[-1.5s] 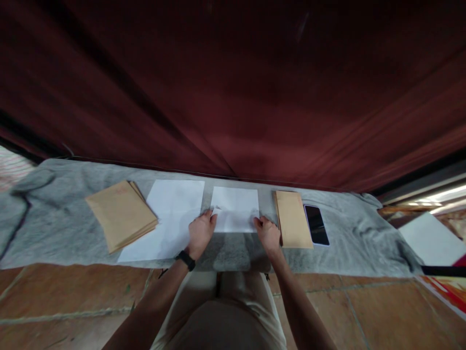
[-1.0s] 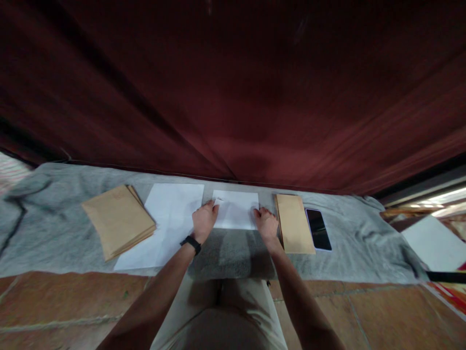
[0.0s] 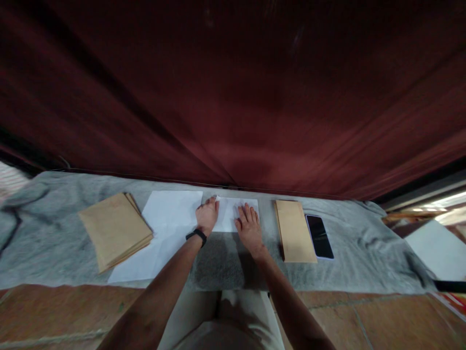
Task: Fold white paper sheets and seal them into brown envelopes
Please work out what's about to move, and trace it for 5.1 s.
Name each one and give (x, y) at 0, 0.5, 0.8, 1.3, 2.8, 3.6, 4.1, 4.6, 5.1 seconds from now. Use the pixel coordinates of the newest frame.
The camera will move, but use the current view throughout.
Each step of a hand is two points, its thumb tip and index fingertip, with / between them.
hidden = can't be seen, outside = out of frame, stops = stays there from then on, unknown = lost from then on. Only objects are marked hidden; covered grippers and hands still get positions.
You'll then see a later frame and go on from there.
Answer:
white paper sheet: (235, 214) (234, 213) (234, 213) (234, 214) (242, 221) (237, 235) stops
left hand: (218, 203)/(215, 201) (236, 221)/(237, 210) (233, 223)/(236, 211) (226, 218)/(222, 205) (212, 222)/(213, 209) (224, 264)/(236, 250) (227, 266)/(237, 250) (227, 265)/(236, 251) (238, 261)/(241, 245)
right hand: (238, 221)/(239, 209) (240, 223)/(239, 211) (234, 213)/(232, 205) (243, 213)/(247, 202) (260, 223)/(259, 228) (249, 244)/(243, 235) (225, 226)/(218, 216) (229, 231)/(228, 218) (243, 250)/(241, 234)

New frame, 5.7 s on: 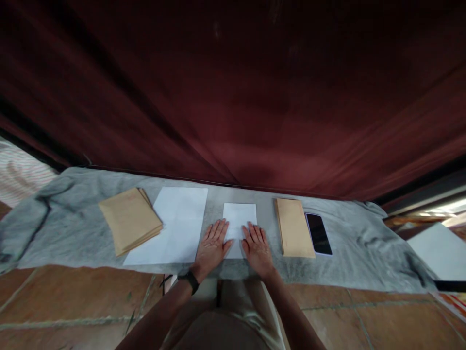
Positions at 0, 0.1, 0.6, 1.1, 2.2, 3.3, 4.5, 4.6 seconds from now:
left hand: (231, 241)/(229, 224) (229, 244)/(227, 227) (233, 258)/(242, 248) (233, 261)/(243, 248) (222, 254)/(229, 249) (223, 232)/(224, 236) (225, 218)/(223, 221) (225, 217)/(223, 219)
right hand: (244, 242)/(243, 228) (245, 242)/(244, 228) (246, 243)/(245, 229) (248, 259)/(244, 245) (254, 257)/(246, 252) (258, 235)/(257, 239) (256, 222)/(260, 228) (256, 220)/(260, 226)

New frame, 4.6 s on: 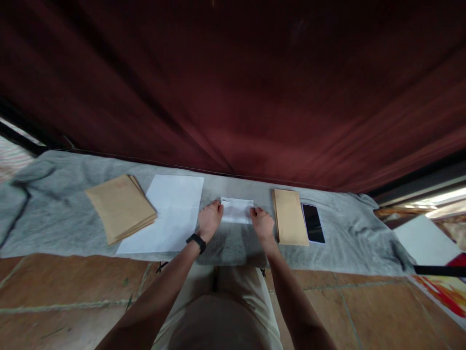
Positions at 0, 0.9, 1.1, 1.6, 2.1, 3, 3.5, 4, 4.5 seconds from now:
left hand: (221, 206)/(219, 209) (222, 203)/(219, 202) (224, 206)/(222, 203) (237, 234)/(241, 219) (237, 235)/(241, 218) (235, 227)/(234, 212) (231, 216)/(226, 202) stops
right hand: (253, 210)/(256, 216) (240, 215)/(241, 205) (240, 216)/(242, 205) (231, 215)/(227, 206) (232, 217)/(231, 207) (243, 219)/(245, 206) (243, 217)/(246, 205) (232, 216)/(233, 204) (242, 217)/(246, 205)

